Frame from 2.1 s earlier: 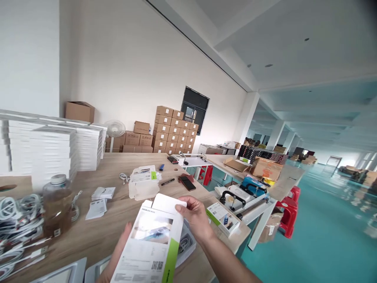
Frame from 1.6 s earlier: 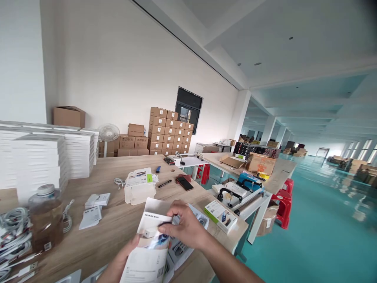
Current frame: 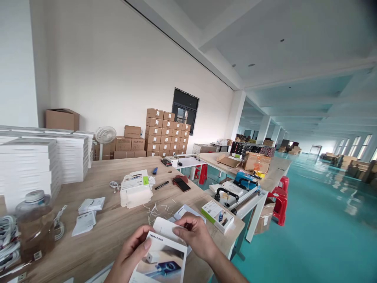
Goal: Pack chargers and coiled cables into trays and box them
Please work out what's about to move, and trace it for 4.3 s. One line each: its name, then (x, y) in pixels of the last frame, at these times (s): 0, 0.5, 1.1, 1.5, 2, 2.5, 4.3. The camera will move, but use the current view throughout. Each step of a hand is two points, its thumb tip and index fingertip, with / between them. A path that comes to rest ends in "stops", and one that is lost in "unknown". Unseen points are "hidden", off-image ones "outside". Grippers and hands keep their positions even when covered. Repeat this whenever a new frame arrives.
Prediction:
white and green charger box: (161, 258) (160, 260) (160, 261) (160, 269) (161, 268) (155, 261) (79, 228)
left hand: (153, 238)/(158, 235) (152, 238)/(156, 240) (151, 238)/(155, 233) (155, 245)/(158, 242) (154, 242)/(156, 225) (147, 233)/(149, 228) (86, 229)/(86, 224)
right hand: (175, 230)/(175, 227) (172, 230)/(172, 229) (178, 221)/(170, 228) (174, 236)/(176, 238) (170, 243)/(174, 246) (176, 240)/(163, 241) (187, 205)/(182, 210)

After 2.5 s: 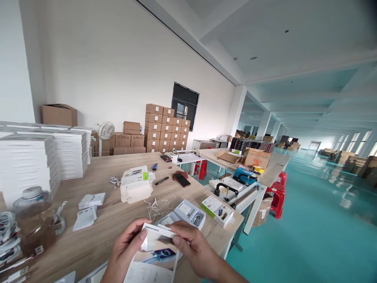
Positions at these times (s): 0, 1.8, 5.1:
white and green charger box: (155, 255) (79, 224) (147, 209)
plastic tray with charger and coiled cable: (190, 214) (190, 214) (200, 222)
left hand: (147, 228)/(149, 223) (85, 224)/(85, 219) (131, 225)/(133, 218)
right hand: (176, 235)/(163, 236) (187, 199)/(182, 204) (198, 213)/(195, 202)

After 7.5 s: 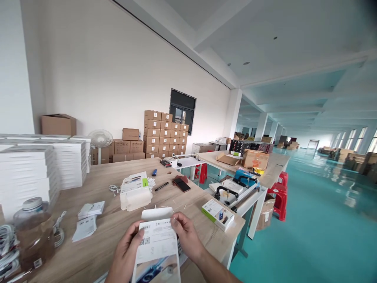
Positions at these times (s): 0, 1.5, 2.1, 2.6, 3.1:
white and green charger box: (157, 252) (159, 262) (154, 262) stops
left hand: (146, 228)/(147, 221) (151, 241)/(155, 228) (148, 234)/(151, 226) (146, 234)/(149, 226) (144, 232)/(146, 227)
right hand: (174, 217)/(172, 225) (164, 240)/(165, 240) (173, 232)/(167, 232) (179, 239)/(170, 237) (179, 241)/(169, 235)

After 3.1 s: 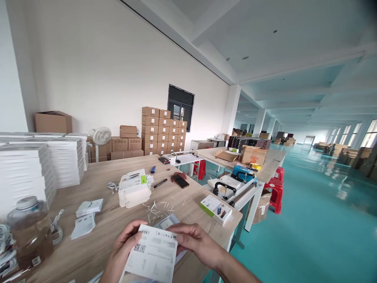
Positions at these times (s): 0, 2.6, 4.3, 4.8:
white and green charger box: (152, 255) (216, 204) stops
left hand: (143, 229)/(145, 224) outside unknown
right hand: (177, 237)/(168, 231) (222, 216)/(219, 205) (173, 202)/(170, 202) (176, 202)/(173, 204)

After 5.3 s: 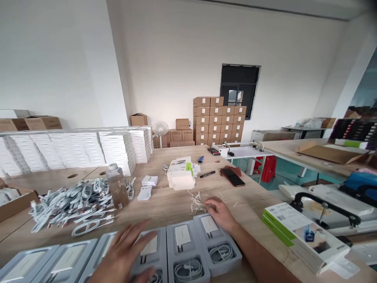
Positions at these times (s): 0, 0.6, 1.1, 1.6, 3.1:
white and green charger box: (180, 167) (180, 167) (176, 175) (143, 228) (158, 254)
left hand: (155, 248)/(162, 223) (148, 213)/(148, 223) (140, 204)/(145, 215) (137, 213)/(147, 213) (157, 227)/(157, 229)
right hand: (209, 207)/(205, 206) (200, 187)/(198, 183) (182, 179)/(179, 178) unknown

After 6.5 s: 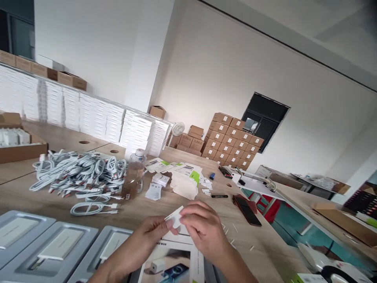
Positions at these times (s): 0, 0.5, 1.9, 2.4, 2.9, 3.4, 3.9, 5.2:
white and green charger box: (171, 263) (169, 271) (165, 274) (167, 277) (170, 256) (166, 255) (164, 254) (173, 253)
small white plastic hang tab: (175, 218) (173, 226) (175, 229) (177, 232) (176, 223) (174, 223) (172, 224) (178, 225)
left hand: (173, 219)/(175, 235) (178, 237)/(174, 253) (175, 231)/(172, 249) (176, 234)/(173, 250) (171, 224)/(177, 219) (167, 222)/(173, 212) (168, 218)/(175, 219) (179, 228)/(180, 218)
right hand: (187, 221)/(178, 227) (177, 232)/(171, 230) (211, 223)/(204, 225) (185, 222)/(179, 217) (188, 219)/(183, 222) (187, 225)/(181, 228) (190, 225)/(183, 232) (187, 227)/(186, 208)

